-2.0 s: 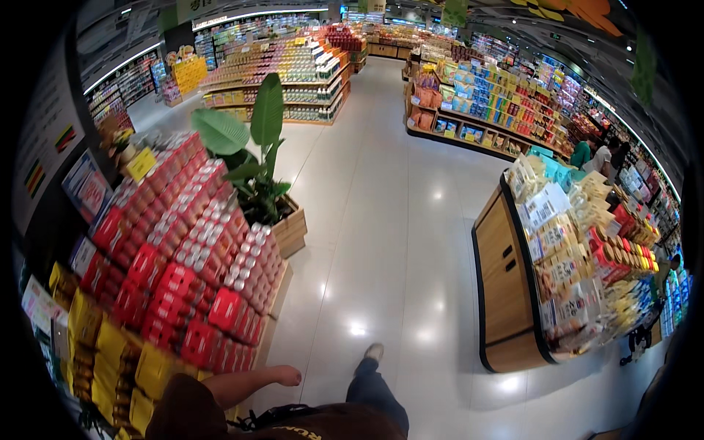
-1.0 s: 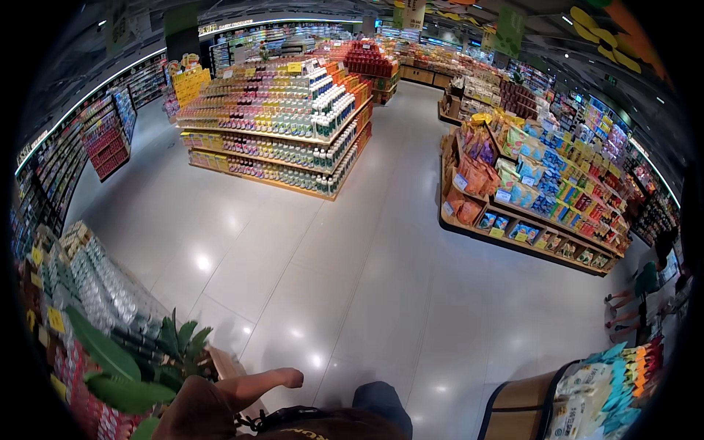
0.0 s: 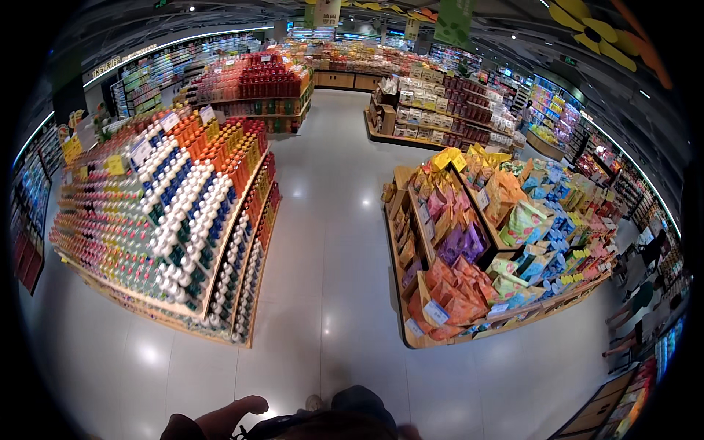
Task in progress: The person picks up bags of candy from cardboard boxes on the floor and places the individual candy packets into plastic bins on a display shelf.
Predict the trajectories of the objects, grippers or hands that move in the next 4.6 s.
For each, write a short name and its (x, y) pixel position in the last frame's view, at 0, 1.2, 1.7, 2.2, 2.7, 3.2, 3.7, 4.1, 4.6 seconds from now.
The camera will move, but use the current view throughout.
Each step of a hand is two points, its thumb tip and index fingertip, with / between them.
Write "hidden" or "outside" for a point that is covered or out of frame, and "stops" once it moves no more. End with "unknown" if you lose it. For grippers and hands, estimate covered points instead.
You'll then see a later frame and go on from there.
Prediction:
left hand: (264, 414)/(263, 413) (283, 182)/(283, 186) (293, 145)/(292, 148) (303, 124)/(302, 126) (306, 108)/(305, 110) (309, 103)/(309, 104) (322, 90)/(322, 92) (332, 88)/(331, 89) (356, 83)/(356, 85)
right hand: (391, 425)/(394, 424) (350, 224)/(348, 228) (350, 135)/(349, 139) (347, 138)/(348, 142) (343, 114)/(343, 115) (344, 100)/(343, 101) (346, 100)/(345, 102) (357, 80)/(357, 81) (361, 95)/(360, 96)

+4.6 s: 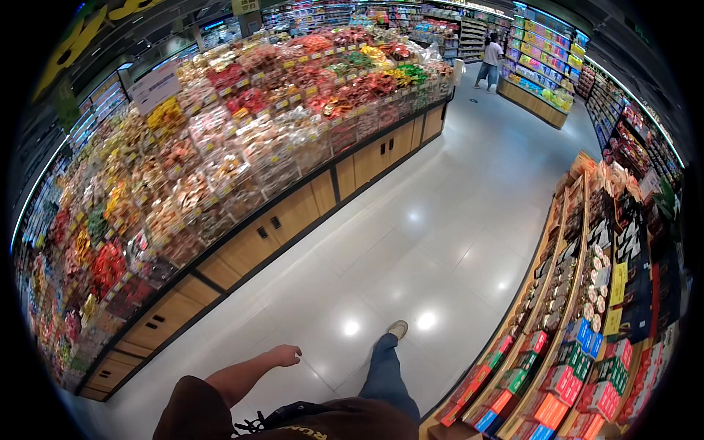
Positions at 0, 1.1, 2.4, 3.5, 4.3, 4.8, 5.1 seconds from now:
left hand: (297, 363)/(298, 356) (437, 147)/(435, 151) (474, 92)/(473, 94) (419, 65)/(417, 68) (365, 57)/(363, 60) (348, 58)/(348, 60) (335, 59)/(336, 60)
right hand: (413, 439)/outside (493, 221)/(492, 226) (509, 115)/(509, 121) (447, 73)/(447, 75) (382, 54)/(383, 55) (339, 52)/(341, 53) (315, 54)/(315, 56)

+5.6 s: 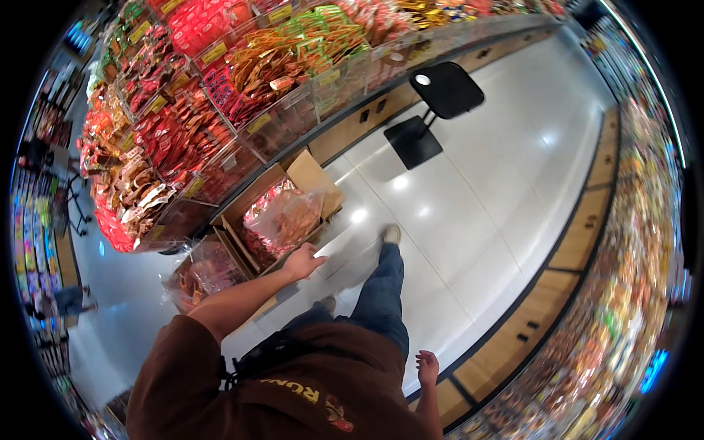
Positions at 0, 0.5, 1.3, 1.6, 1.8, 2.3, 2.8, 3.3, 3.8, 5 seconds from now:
clear plastic bag of orange candy packets: (289, 218) (289, 216) (281, 217) (279, 221) (278, 220) (276, 218) stops
left hand: (326, 258)/(313, 251) (322, 213)/(308, 223) (315, 222)/(315, 228) (315, 224)/(315, 229) (314, 223)/(316, 231) (317, 224)/(319, 233) (318, 211)/(303, 211) (303, 209)/(297, 210) (302, 226)/(296, 224) (307, 216)/(304, 221)
right hand: (423, 358)/(421, 351) (416, 191)/(412, 191) (317, 210)/(313, 206) (313, 215)/(310, 212) (310, 217)/(306, 213) (297, 201)/(294, 198) (305, 203)/(299, 195) (309, 197)/(301, 195) (305, 195)/(302, 197) (300, 205)/(296, 204)

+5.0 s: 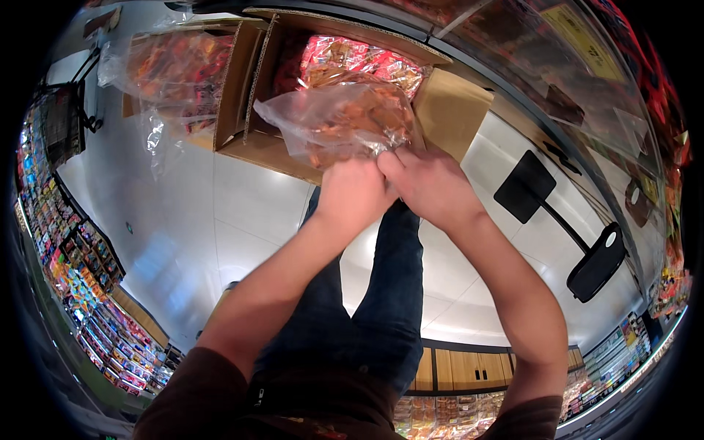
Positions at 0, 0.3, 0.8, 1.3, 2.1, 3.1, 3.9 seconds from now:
clear plastic bag of orange candy packets: (345, 124) (354, 128) (351, 130) (366, 131) (370, 134) (361, 126) (353, 128)
left hand: (385, 184)/(373, 182) (377, 191)/(363, 195) (369, 195)/(349, 204) (380, 174)/(364, 204) (397, 173)/(410, 192) (389, 183)/(370, 201) (287, 247)/(282, 239)
right hand: (401, 176)/(399, 169) (412, 172)/(412, 163) (421, 157)/(424, 154) (408, 157)/(425, 143) (417, 175)/(419, 178) (416, 154)/(404, 182) (372, 129)/(379, 128)

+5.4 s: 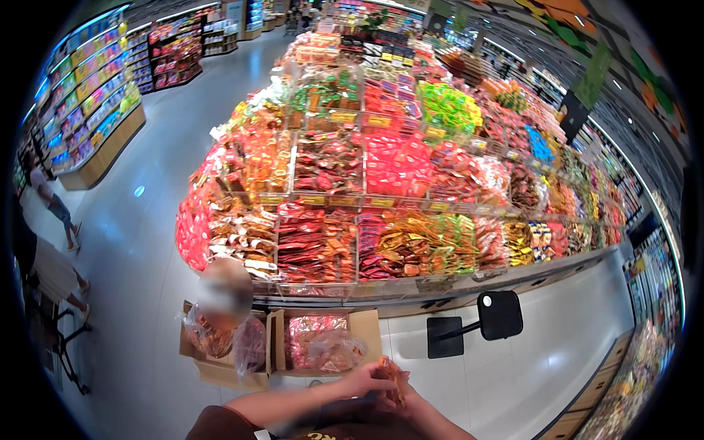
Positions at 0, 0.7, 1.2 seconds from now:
small orange candy packet: (392, 377) (460, 339) (504, 326)
left hand: (392, 386)/(399, 374) (466, 337)/(465, 336) (512, 331)/(505, 328)
right hand: (406, 371)/(378, 387) (492, 360)/(478, 367) (524, 331)/(513, 335)

